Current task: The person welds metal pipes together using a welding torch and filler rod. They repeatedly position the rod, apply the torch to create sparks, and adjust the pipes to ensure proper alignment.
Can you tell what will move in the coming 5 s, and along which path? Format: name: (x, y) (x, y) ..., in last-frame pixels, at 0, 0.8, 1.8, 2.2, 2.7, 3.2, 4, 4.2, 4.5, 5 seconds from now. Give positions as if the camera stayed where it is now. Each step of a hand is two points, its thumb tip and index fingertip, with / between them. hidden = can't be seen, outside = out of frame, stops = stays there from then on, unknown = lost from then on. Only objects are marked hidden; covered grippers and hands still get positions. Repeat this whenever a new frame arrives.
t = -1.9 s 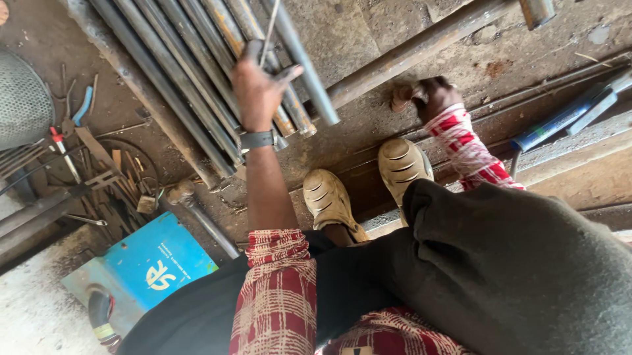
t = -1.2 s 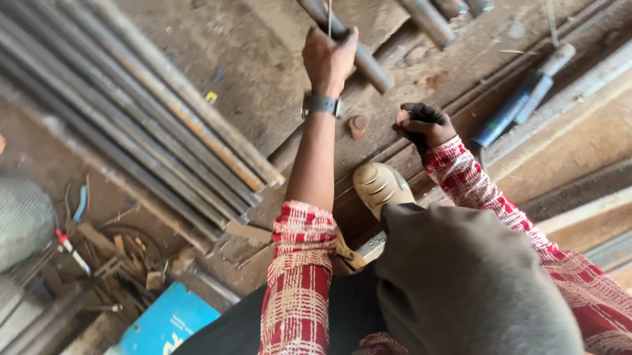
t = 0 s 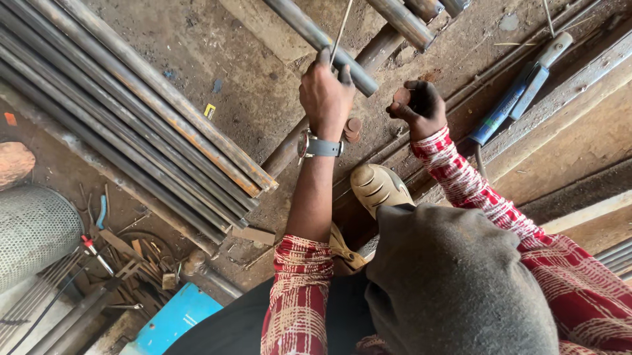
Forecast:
grey steel pipe: (321, 41) (344, 27) (353, 28) stops
thin filler rod: (339, 37) (344, 27) (356, 139) (369, 134) (374, 132) (379, 131) stops
blue welding electrode holder: (521, 91) (521, 91) (521, 91) (521, 91) (521, 91) (528, 107) (500, 222) (496, 220) (494, 220) (501, 221)
small rusty metal disc: (401, 98) (406, 92) (401, 78) (399, 79) (400, 77) (403, 80) stops
left hand: (344, 64)/(331, 50) (371, 40)/(342, 39) (349, 157)/(347, 165) (363, 146)/(361, 157) (366, 150)/(365, 163) (368, 150)/(367, 163) stops
right hand: (395, 104)/(404, 87) (409, 92)/(399, 83) (400, 82)/(405, 69) (398, 84)/(401, 71) (414, 88)/(422, 71) (539, 105)/(533, 112) (488, 261)/(553, 220) (483, 263)/(543, 219) (482, 264)/(538, 218) (488, 270)/(547, 218)

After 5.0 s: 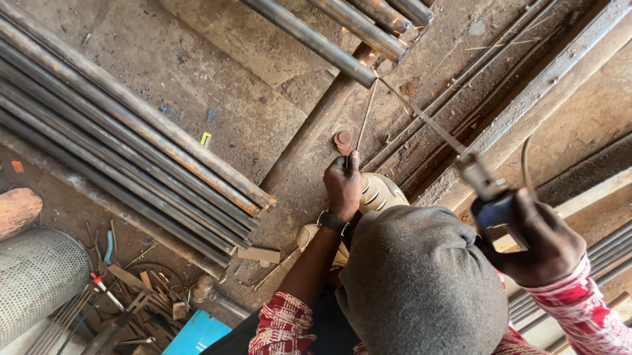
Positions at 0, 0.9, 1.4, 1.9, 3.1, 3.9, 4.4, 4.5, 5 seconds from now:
thin filler rod: (361, 133) (363, 135) (355, 133) (334, 111) (347, 145) (358, 131) (363, 133) (361, 129) (360, 134)
blue welding electrode holder: (494, 202) (522, 197) (496, 153) (477, 105) (473, 108) (473, 108) (485, 123) (503, 134) (525, 207)
left hand: (355, 152)/(357, 167) (358, 154)/(357, 165) (350, 152)/(354, 162) (330, 137)/(334, 149) (342, 160)/(340, 171) (353, 151)/(354, 162) (355, 152)/(356, 166) stops
right hand: (478, 247)/(521, 186) (487, 236)/(556, 176) (489, 152)/(505, 137) (428, 116)/(449, 96) (374, 86)/(380, 76) (385, 97)/(394, 82) (487, 124)/(485, 129) (519, 138)/(510, 141) (498, 241)/(545, 186)

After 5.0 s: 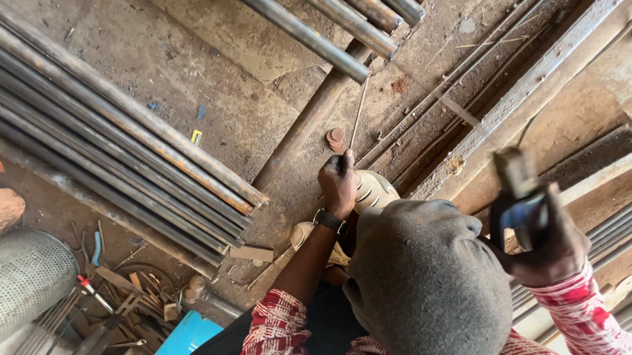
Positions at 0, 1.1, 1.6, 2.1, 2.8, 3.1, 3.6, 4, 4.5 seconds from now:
thin filler rod: (355, 130) (357, 130) (357, 129) (356, 133) (354, 134) (355, 135) (339, 130) (340, 132) (332, 141)
blue welding electrode holder: (519, 202) (486, 194) (522, 189) (479, 168) (477, 172) (480, 173) (466, 168) (474, 164) (516, 175)
small rusty metal disc: (367, 77) (370, 76) (371, 76) (369, 80) (367, 79) (366, 79) (351, 78) (348, 82) (338, 93)
left hand: (349, 151)/(353, 166) (351, 151)/(355, 166) (351, 151)/(355, 167) (349, 153)/(353, 167) (348, 152)/(351, 166) (348, 151)/(349, 164) (335, 148)/(336, 163) (335, 152)/(336, 162) (331, 160)/(333, 170)
right hand: (493, 236)/(539, 181) (474, 238)/(510, 178) (497, 226)/(534, 171) (495, 154)/(465, 155) (495, 160)/(458, 165) (497, 162)/(463, 163) (471, 158)/(450, 158) (475, 155)/(457, 154) (479, 217)/(548, 157)

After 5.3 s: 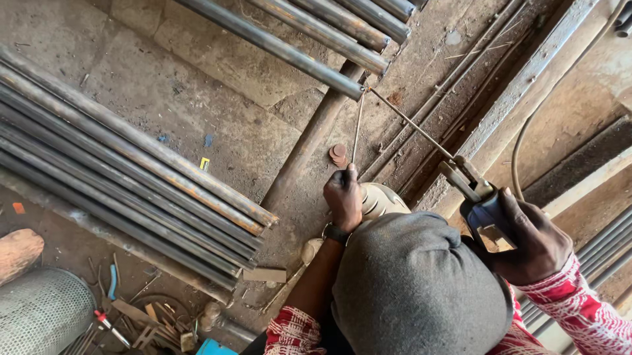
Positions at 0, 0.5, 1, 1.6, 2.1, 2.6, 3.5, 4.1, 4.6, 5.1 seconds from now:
grey steel pipe: (276, 47) (276, 47) (276, 47) (276, 47) (276, 47) (276, 47) (290, 59) (276, 51) (288, 56) (293, 57)
thin filler rod: (355, 144) (355, 144) (354, 150) (355, 145) (354, 142) (299, 89) (274, 68) (273, 63) stops
blue welding electrode holder: (481, 204) (475, 204) (475, 204) (476, 202) (480, 198) (506, 186) (474, 202) (470, 200) (469, 196) (489, 192)
left hand: (350, 165)/(357, 179) (350, 165)/(357, 179) (349, 169)/(354, 176) (351, 165)/(354, 179) (349, 164)/(354, 179) (316, 104)/(317, 123) (298, 41)/(285, 64) (303, 40)/(283, 62) (302, 36)/(275, 53) (304, 37)/(279, 56)
right hand: (473, 245)/(508, 188) (475, 247)/(502, 187) (471, 243)/(491, 190) (468, 236)/(498, 185) (474, 244)/(505, 185) (471, 230)/(534, 172) (470, 242)/(493, 188) (461, 244)/(484, 188) (464, 239)/(483, 185) (466, 232)/(506, 178)

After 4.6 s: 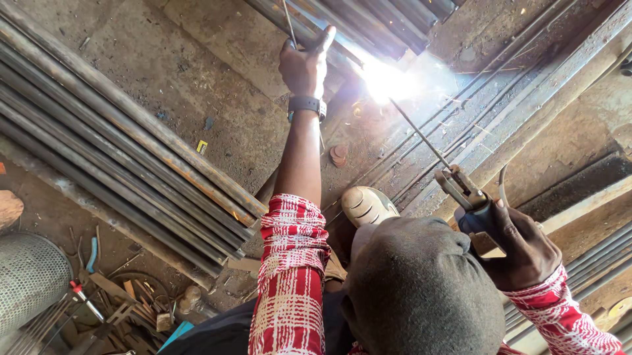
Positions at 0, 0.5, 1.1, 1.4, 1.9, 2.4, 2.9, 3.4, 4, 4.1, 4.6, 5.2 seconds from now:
grey steel pipe: (316, 43) (319, 46) (333, 77) stops
rusty steel pipe: (138, 110) (138, 110) (138, 110) (138, 110) (138, 110) (176, 230) (246, 118) (272, 82) (242, 54) stops
thin filler rod: (295, 47) (294, 45) (204, 107) (146, 176) (167, 215) (213, 180) (260, 97) (272, 88) (294, 124) (297, 138) (310, 181) (319, 173)
blue welding electrode holder: (474, 210) (493, 209) (476, 156) (458, 152) (460, 140) stops
small rusty metal disc: hidden (378, 90) (365, 100) stops
small rusty metal disc: hidden hidden hidden hidden (323, 172) (350, 176) (351, 164) (346, 125) stops
left hand: (332, 25)/(299, 39) (333, 27)/(303, 43) (222, 88)/(192, 84) (160, 158)/(138, 159) (197, 220)/(177, 217) (235, 185)/(216, 192) (284, 98)/(271, 105) (297, 92)/(278, 93) (290, 147)/(291, 152) (291, 160)/(292, 163) (303, 196)/(304, 199) (314, 187)/(314, 194)
right hand: (467, 252)/(499, 201) (469, 245)/(521, 197) (479, 156)/(479, 145) (450, 157)/(459, 140) (329, 175)/(317, 170) (343, 188)/(341, 174) (352, 164)/(350, 160) (344, 133)/(348, 119) (344, 127)/(350, 114) (342, 129)/(348, 114) (341, 127)/(345, 113) (339, 130)/(342, 118)

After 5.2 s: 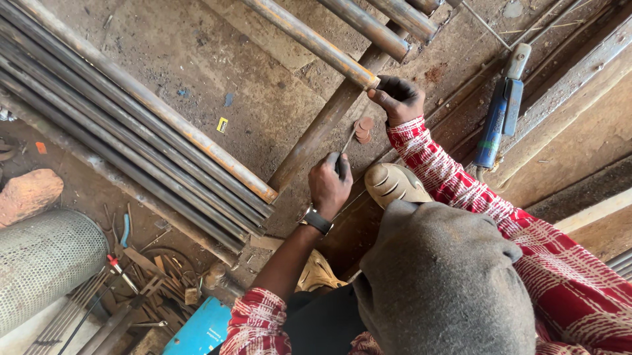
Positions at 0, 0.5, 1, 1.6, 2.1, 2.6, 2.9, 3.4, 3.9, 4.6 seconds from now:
rusty steel pipe: (315, 42) (315, 42) (315, 42) (315, 42) (315, 42) (315, 42) (315, 42) (315, 42) (315, 42) (278, 5)
thin filler rod: (349, 141) (360, 133) (363, 132) (342, 140) (371, 127) (371, 129) (371, 133) (371, 132) (360, 112) (294, 32)
blue welding electrode holder: (504, 106) (504, 106) (506, 116) (497, 190) (489, 193) (479, 194) (482, 191) (482, 196) (495, 188) (483, 187)
small rusty metal disc: (376, 85) (373, 82) (378, 80) (346, 90) (380, 75) (379, 77) (377, 76) (374, 74) (370, 73) (370, 71)
left hand: (344, 155)/(343, 163) (356, 153)/(357, 162) (359, 155)/(359, 168) (342, 158)/(347, 165) (369, 147)/(373, 156) (368, 147)/(373, 158) (369, 150)/(373, 160) (370, 149)/(373, 159) (366, 126)/(365, 145) (310, 1)/(307, 11)
right hand: (372, 94)/(375, 81) (401, 97)/(415, 78) (520, 114)/(515, 120) (493, 222)/(533, 172) (489, 233)/(529, 181) (483, 240)/(515, 182) (482, 233)/(515, 179) (484, 232)/(517, 179) (491, 228)/(535, 178) (484, 223)/(521, 177)

